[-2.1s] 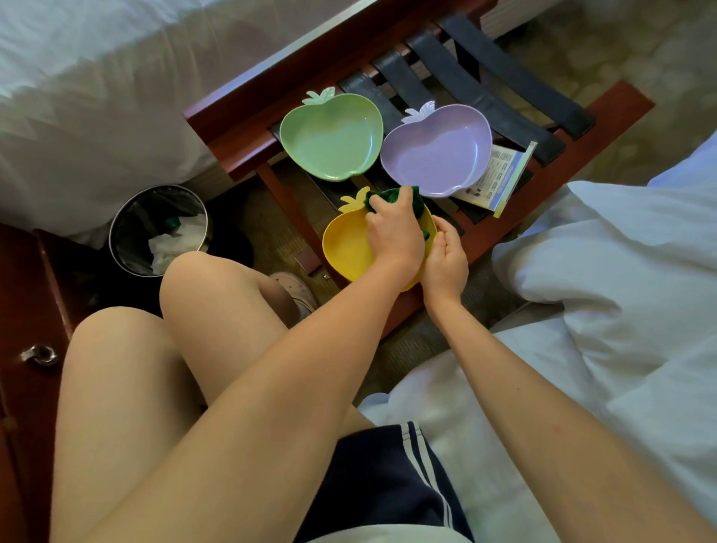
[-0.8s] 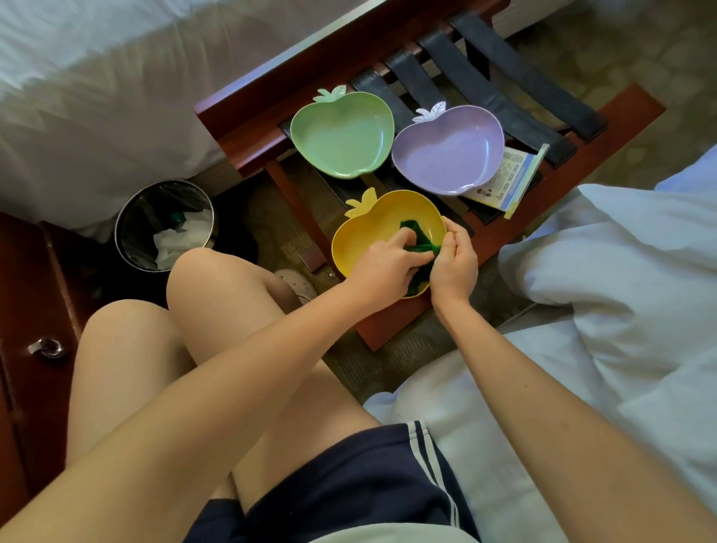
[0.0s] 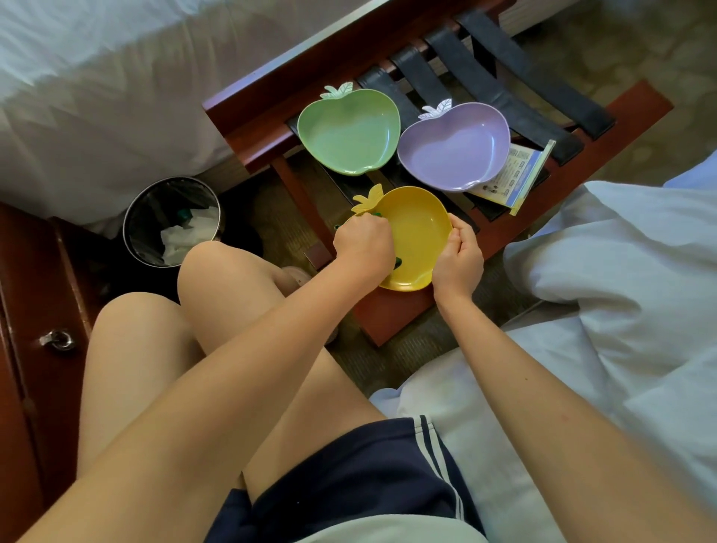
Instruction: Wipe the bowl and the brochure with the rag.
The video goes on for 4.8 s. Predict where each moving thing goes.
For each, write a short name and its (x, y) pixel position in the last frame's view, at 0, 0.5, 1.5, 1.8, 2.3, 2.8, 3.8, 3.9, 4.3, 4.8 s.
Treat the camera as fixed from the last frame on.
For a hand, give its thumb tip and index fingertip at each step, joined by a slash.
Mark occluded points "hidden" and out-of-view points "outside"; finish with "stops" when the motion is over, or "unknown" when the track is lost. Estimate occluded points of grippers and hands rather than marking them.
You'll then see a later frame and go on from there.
yellow apple-shaped bowl: (401, 237) (396, 234) (391, 236) (398, 243) (400, 240) (394, 242) (395, 215) (400, 200) (456, 142) (455, 144)
dark green rag: (393, 257) (413, 263) (430, 238) (419, 213) (393, 247) (420, 221) (409, 227) (414, 212) (408, 195) (392, 200)
left hand: (376, 246)/(369, 235) (409, 266)/(424, 246) (421, 255)/(446, 238) (411, 218)/(422, 200) (387, 252)/(396, 232) (408, 235)/(421, 210) (402, 229)/(409, 204) (408, 213)/(412, 185) (405, 183)/(408, 164) (390, 186)/(393, 168)
right hand: (458, 233)/(449, 216) (460, 232)/(451, 216) (459, 231)/(448, 215) (458, 230)/(447, 214) (458, 227)/(447, 213) (456, 226)/(443, 211) (462, 203)/(452, 184) (466, 189)/(458, 170) (519, 135)/(520, 117) (512, 136)/(517, 123)

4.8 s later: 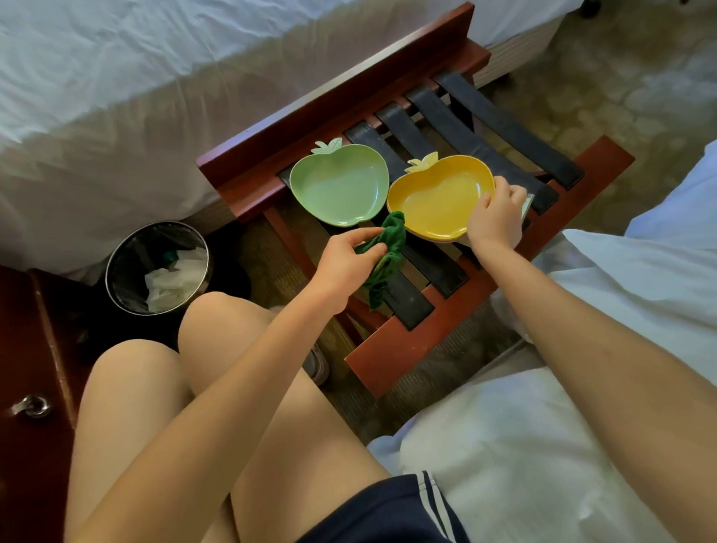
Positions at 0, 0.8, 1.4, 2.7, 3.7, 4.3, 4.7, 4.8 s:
green apple-shaped bowl: (339, 185) (339, 184) (349, 200) (398, 301) (388, 299) stops
dark green rag: (385, 255) (339, 259) (330, 264) (396, 297) (404, 281) (416, 288) (425, 293) (420, 318)
left hand: (383, 243)/(385, 224) (334, 248)/(338, 234) (327, 252)/(330, 234) (394, 312)/(397, 289) (415, 297)/(396, 258) (415, 302)/(407, 268) (426, 315)/(428, 289) (411, 333)/(424, 312)
right hand: (495, 191)/(498, 179) (380, 202)/(393, 184) (396, 212)/(395, 204) (447, 279)/(436, 260) stops

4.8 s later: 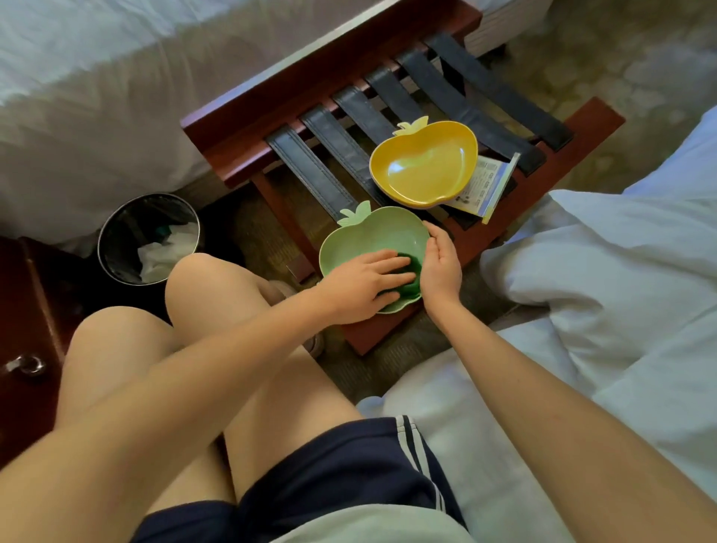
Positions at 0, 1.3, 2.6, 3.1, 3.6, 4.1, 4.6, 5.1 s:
dark green rag: (406, 277) (384, 232) (369, 247) (390, 273) (401, 235) (389, 285) (412, 230) (372, 248)
left hand: (396, 290)/(409, 271) (383, 259)/(375, 231) (377, 252)/(359, 229) (387, 290)/(374, 281) (397, 251)/(397, 228) (379, 289)/(395, 276) (405, 252)/(398, 236) (371, 259)/(362, 248)

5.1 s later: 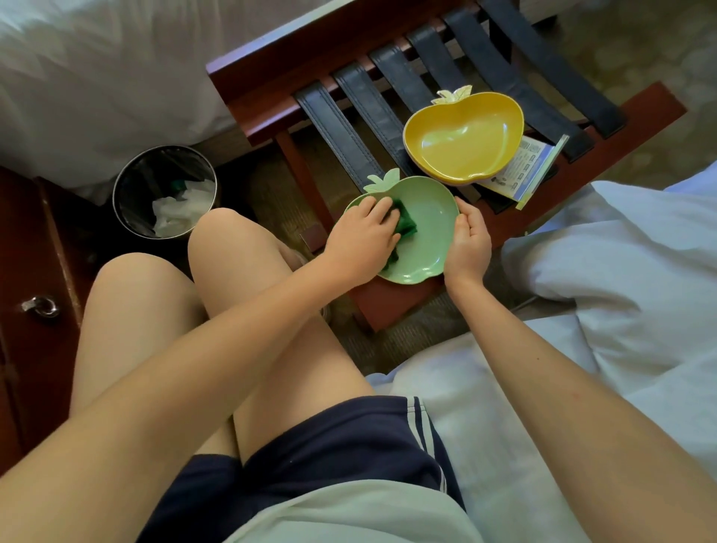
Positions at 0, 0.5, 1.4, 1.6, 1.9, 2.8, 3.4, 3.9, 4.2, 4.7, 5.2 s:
green apple-shaped bowl: (406, 230) (398, 227) (398, 233) (393, 244) (396, 206) (389, 113) stops
dark green rag: (397, 224) (435, 240) (416, 257) (406, 258) (368, 205) (350, 158) (380, 188) (400, 204) (421, 230) (426, 231) (398, 226)
brochure in a clear stand: (523, 169) (523, 169) (523, 169) (523, 169) (523, 169) (523, 169) (520, 166) (550, 185) (560, 196) (516, 219) (426, 263)
left hand: (395, 235)/(385, 223) (425, 255)/(432, 236) (418, 252)/(418, 236) (412, 244)/(405, 256) (373, 179)/(381, 184) (346, 127)/(366, 130) (383, 156)/(395, 164) (403, 173)/(411, 182) (425, 202)/(428, 207) (419, 195)/(433, 211) (408, 241)/(396, 217)
right hand: (463, 217)/(454, 199) (463, 218)/(455, 199) (460, 220)/(452, 198) (454, 222)/(445, 206) (454, 183)/(450, 166) (456, 102)/(457, 86) (533, 176)/(547, 171) (594, 207)/(613, 193) (614, 226)/(651, 210) (561, 251)/(622, 226) (462, 269)/(492, 239)

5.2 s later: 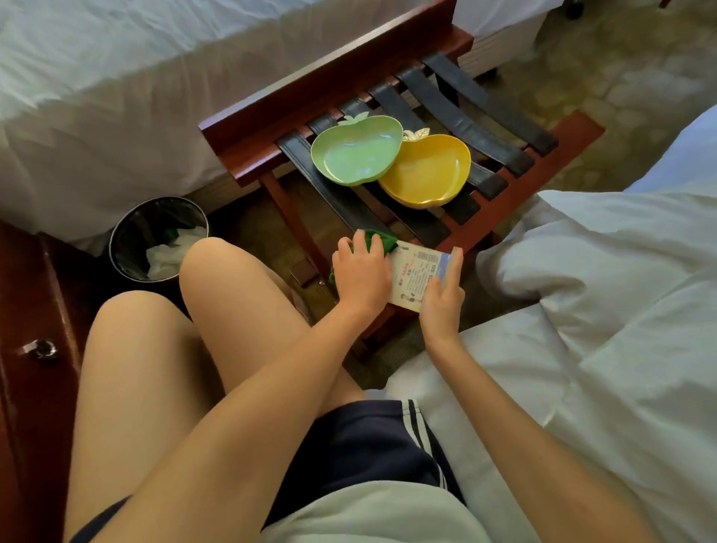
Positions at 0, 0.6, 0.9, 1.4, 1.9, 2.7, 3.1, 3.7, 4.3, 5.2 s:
dark green rag: (375, 243) (382, 237) (413, 250) (399, 241) (368, 235) (349, 236) (411, 263) (397, 245) (361, 238) (418, 246)
brochure in a clear stand: (403, 272) (388, 262) (381, 260) (384, 262) (394, 265) (388, 264) (381, 260) (383, 262) (391, 265) (382, 260)
left hand: (385, 254)/(373, 235) (388, 247)/(382, 239) (423, 276)/(421, 257) (402, 247)/(394, 239) (375, 236)/(365, 224) (357, 240)/(343, 222) (412, 285)/(416, 262) (405, 253)/(397, 230) (371, 244)/(361, 224) (421, 252)/(420, 230)
right hand: (435, 274)/(458, 245) (440, 250)/(443, 236) (440, 246)/(444, 233) (439, 246)/(443, 233) (442, 249)/(444, 236) stops

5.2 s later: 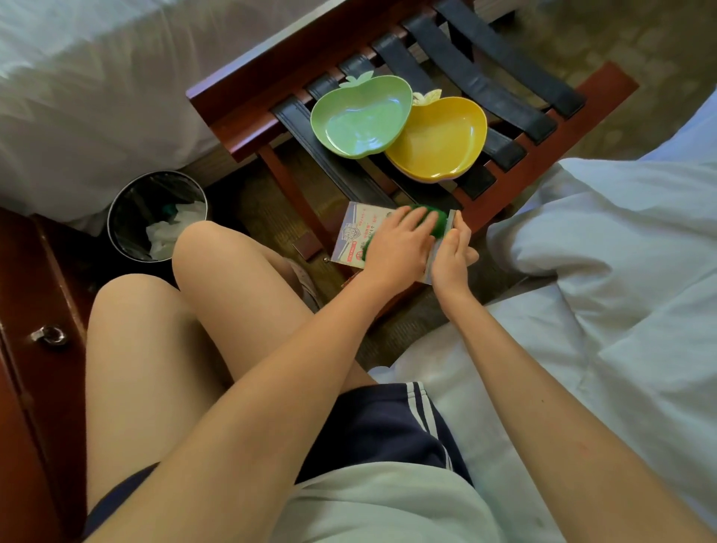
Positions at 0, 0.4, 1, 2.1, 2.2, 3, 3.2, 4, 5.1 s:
dark green rag: (428, 224) (388, 227) (401, 228) (317, 255) (318, 258) (333, 258) (343, 257) (369, 200) (410, 227)
brochure in a clear stand: (390, 240) (400, 243) (395, 242) (357, 237) (357, 244) (377, 221) (385, 220) (397, 230) (383, 224)
left hand: (431, 231)/(431, 206) (388, 236)/(391, 210) (403, 239)/(404, 212) (301, 219)/(330, 237) (308, 213)/(336, 244) (333, 225)/(342, 232) (343, 225)/(352, 232) (366, 199)/(354, 186) (413, 242)/(419, 226)
right hand: (457, 227)/(458, 212) (456, 227)/(459, 211) (456, 226)/(458, 210) (390, 267)/(406, 201) (392, 276)/(395, 218) (443, 248)/(472, 200) (446, 221)/(469, 199) (436, 219)/(453, 198) (437, 222)/(450, 199)

